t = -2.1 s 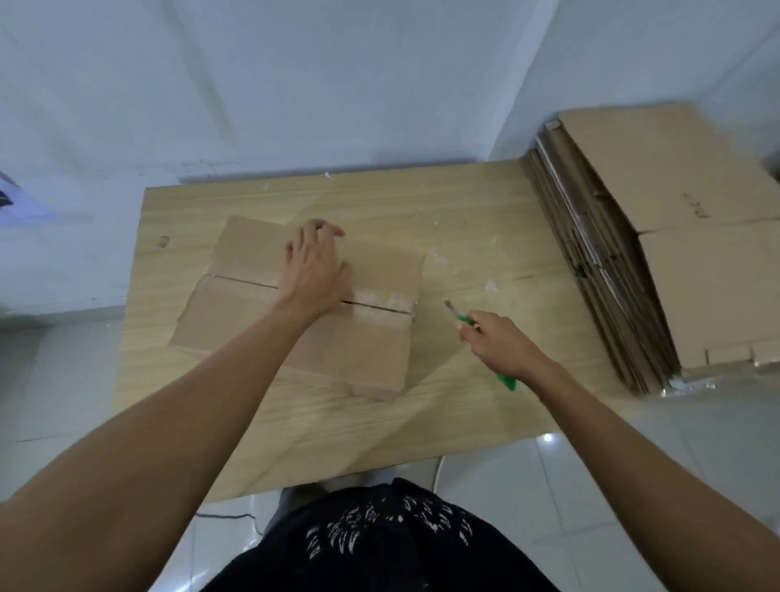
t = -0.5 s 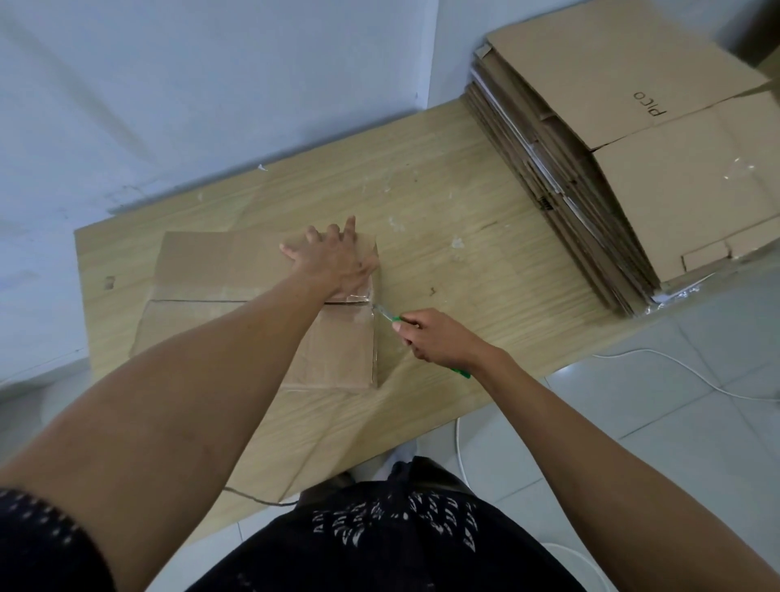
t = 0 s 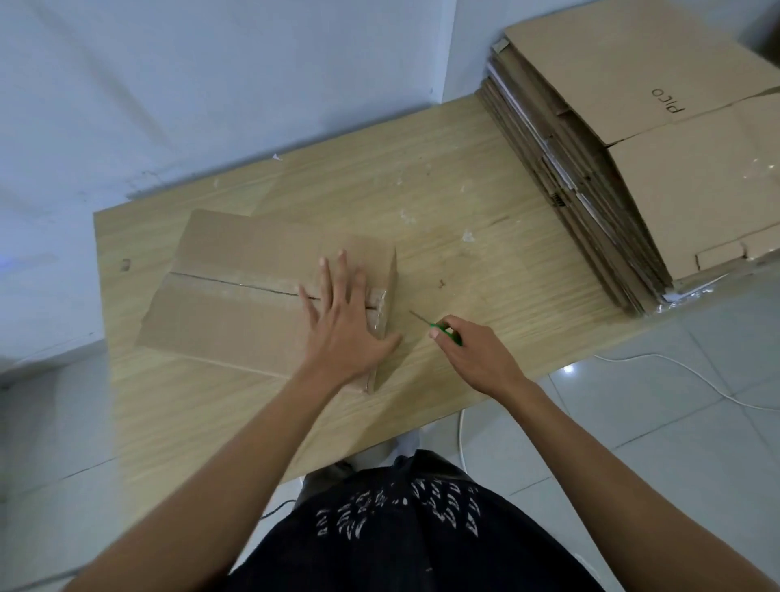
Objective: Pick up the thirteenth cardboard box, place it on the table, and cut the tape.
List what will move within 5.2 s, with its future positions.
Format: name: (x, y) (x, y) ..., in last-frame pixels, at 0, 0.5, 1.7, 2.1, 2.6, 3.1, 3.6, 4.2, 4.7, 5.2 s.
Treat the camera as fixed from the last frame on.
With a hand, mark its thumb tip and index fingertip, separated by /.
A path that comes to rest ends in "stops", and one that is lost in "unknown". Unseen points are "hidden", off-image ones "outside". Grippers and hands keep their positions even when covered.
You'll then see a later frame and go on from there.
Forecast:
brown cardboard box with yellow printed interior: (271, 295) (274, 298) (273, 302) (271, 300) (262, 293) (255, 292) (264, 277) (248, 253) (227, 261) (223, 271)
green utility knife: (446, 332) (422, 345) (441, 271) (407, 342) (399, 344) (401, 351) (428, 300) (361, 309) (356, 297) (369, 324)
left hand: (403, 329)/(359, 266) (376, 346)/(352, 328) (373, 357)/(355, 336) (371, 348)/(364, 328) (365, 357)/(359, 328) (351, 349)/(349, 316) (224, 274)/(155, 263) (224, 296)/(197, 270) (266, 316)/(245, 278) (340, 229)/(306, 195)
right hand: (434, 329)/(443, 347) (413, 345)/(413, 342) (433, 267)/(432, 262) (375, 341)/(384, 348) (374, 328)/(378, 333) (391, 313)/(373, 334) (400, 285)/(400, 284) (329, 293)/(342, 284) (326, 282)/(333, 265) (365, 302)/(353, 318)

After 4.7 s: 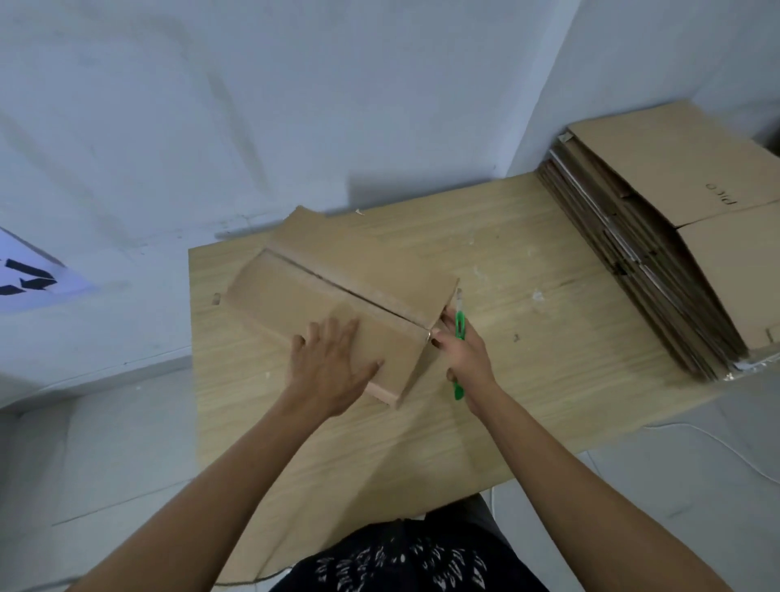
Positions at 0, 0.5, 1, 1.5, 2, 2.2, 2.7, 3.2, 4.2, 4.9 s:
brown cardboard box with yellow printed interior: (344, 302) (329, 310) (329, 312) (330, 313) (327, 311) (326, 309) (332, 307) (326, 316) (337, 311) (342, 310)
green utility knife: (459, 344) (464, 373) (452, 366) (451, 359) (457, 383) (459, 392) (474, 360) (421, 323) (410, 331) (494, 325)
left hand: (378, 356)/(354, 318) (442, 280)/(405, 248) (443, 286)/(409, 250) (439, 287)/(410, 250) (434, 287)/(414, 248) (436, 288)/(415, 248) (432, 356)/(395, 295) (393, 385)/(376, 324) (349, 380)/(343, 336) (260, 429)/(215, 434)
right hand: (433, 328)/(437, 313) (461, 349)/(451, 364) (447, 330)/(449, 357) (446, 326)/(451, 353) (440, 349)/(452, 371) (438, 359)/(452, 382) (468, 357)/(461, 364) (415, 354)/(388, 302) (409, 329)/(387, 297) (487, 266)/(474, 286)

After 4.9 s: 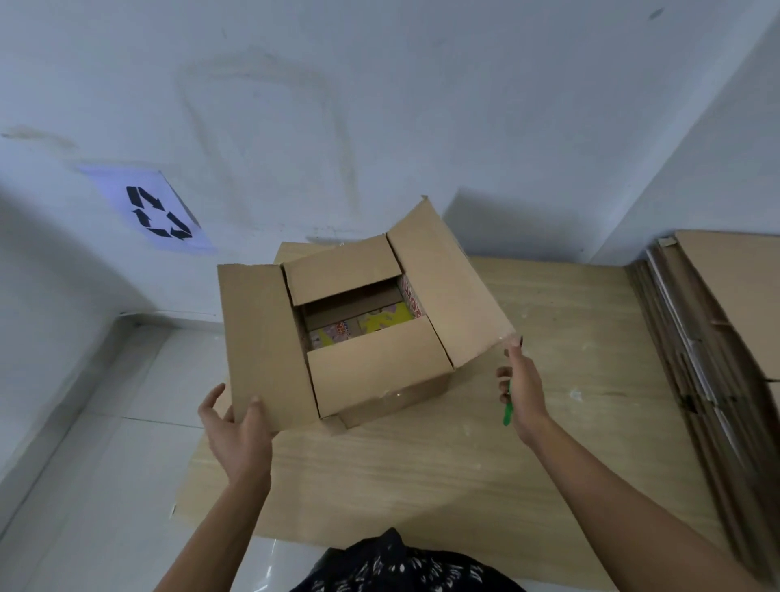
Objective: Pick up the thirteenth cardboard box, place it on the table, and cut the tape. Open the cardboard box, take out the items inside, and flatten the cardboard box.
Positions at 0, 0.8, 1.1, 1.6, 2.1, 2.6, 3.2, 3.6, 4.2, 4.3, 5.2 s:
brown cardboard box with yellow printed interior: (362, 330) (363, 318) (365, 322) (356, 306) (350, 311) (349, 313) (327, 279) (276, 261) (343, 307) (348, 315) (324, 296)
left hand: (256, 400)/(223, 388) (288, 346)/(273, 353) (286, 322)/(283, 265) (337, 336)/(273, 304) (263, 301)/(262, 308) (240, 318)/(258, 335) (224, 333)/(250, 341) (220, 320)/(244, 317) (292, 330)/(303, 317) (301, 344)/(313, 335) (223, 283)/(237, 290)
right hand: (517, 341)/(502, 356) (398, 374)/(417, 355) (386, 389)/(424, 350) (359, 347)/(426, 329) (461, 331)/(468, 323) (405, 353)/(419, 332) (329, 317)/(342, 330) (356, 247)/(360, 243) (397, 294)/(388, 287) (397, 297)/(389, 290) (363, 352)/(421, 271)

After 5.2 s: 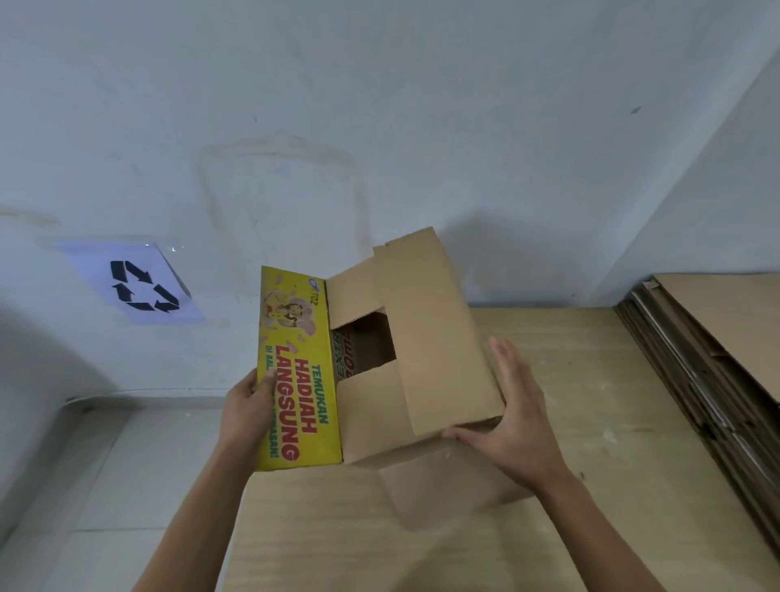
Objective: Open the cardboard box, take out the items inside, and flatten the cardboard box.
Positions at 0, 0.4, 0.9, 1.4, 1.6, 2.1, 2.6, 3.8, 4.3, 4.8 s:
brown cardboard box with yellow printed interior: (390, 372) (400, 372) (404, 368) (406, 373) (394, 412) (382, 408) (415, 422) (411, 460) (421, 478) (559, 435)
left hand: (270, 368)/(285, 374) (278, 387)/(246, 356) (329, 318)/(329, 272) (324, 298)/(322, 306) (317, 308)/(356, 323) (340, 334)/(346, 333) (331, 388)/(322, 365) (395, 446)/(383, 406) (345, 442)/(343, 439) (464, 368)/(475, 365)
right hand: (445, 429)/(492, 339) (506, 374)/(493, 381) (544, 384)/(528, 374) (460, 355)/(456, 354) (393, 384)/(390, 354) (435, 370)/(443, 367) (496, 402)/(495, 411) (446, 447)/(455, 413) (495, 447)/(486, 444) (670, 441)/(669, 424)

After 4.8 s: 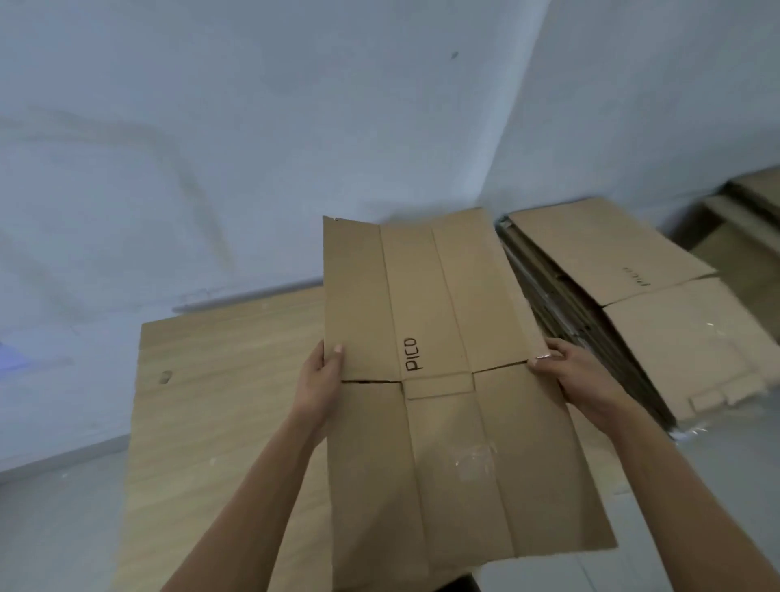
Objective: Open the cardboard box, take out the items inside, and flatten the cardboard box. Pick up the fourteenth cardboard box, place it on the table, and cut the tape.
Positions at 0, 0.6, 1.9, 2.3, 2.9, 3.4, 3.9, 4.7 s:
brown cardboard box with yellow printed interior: (439, 385) (661, 332) (653, 305) (676, 300) hidden hidden hidden hidden
left hand: (340, 345)/(351, 338) (583, 312)/(582, 298) (626, 327)/(593, 306) (558, 330)/(529, 319) outside outside outside (132, 481)/(138, 476)
right hand: (527, 362)/(526, 348) (765, 318)/(757, 297) (698, 300)/(693, 293) (655, 287)/(643, 271) (373, 474)/(354, 458) (91, 554)/(83, 537) (34, 492)/(58, 468) (208, 475)/(225, 466)

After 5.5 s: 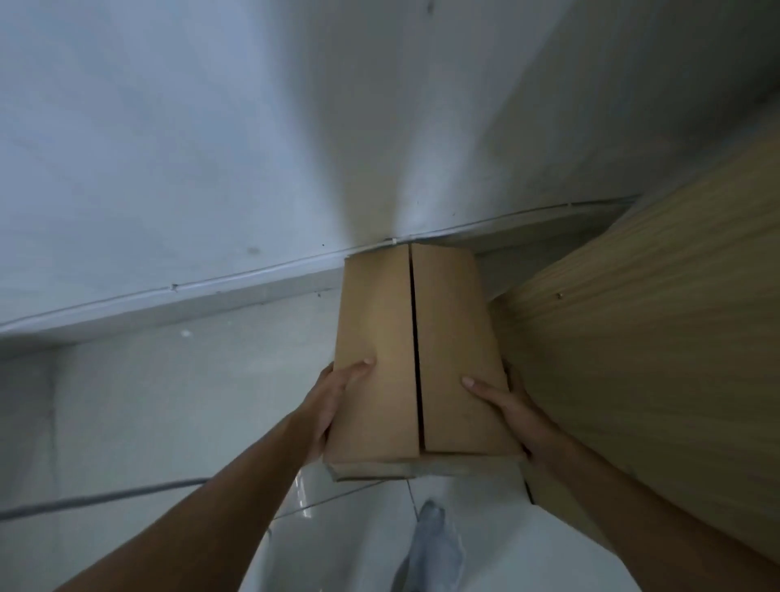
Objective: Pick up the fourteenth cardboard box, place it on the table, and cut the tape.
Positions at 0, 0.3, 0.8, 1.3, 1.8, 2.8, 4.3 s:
brown taped cardboard box: (417, 360) (398, 415) hidden hidden hidden hidden hidden
left hand: (381, 358)/(366, 368) (284, 440)/(310, 454) unknown
right hand: (461, 379)/(483, 359) (488, 479)/(496, 422) unknown

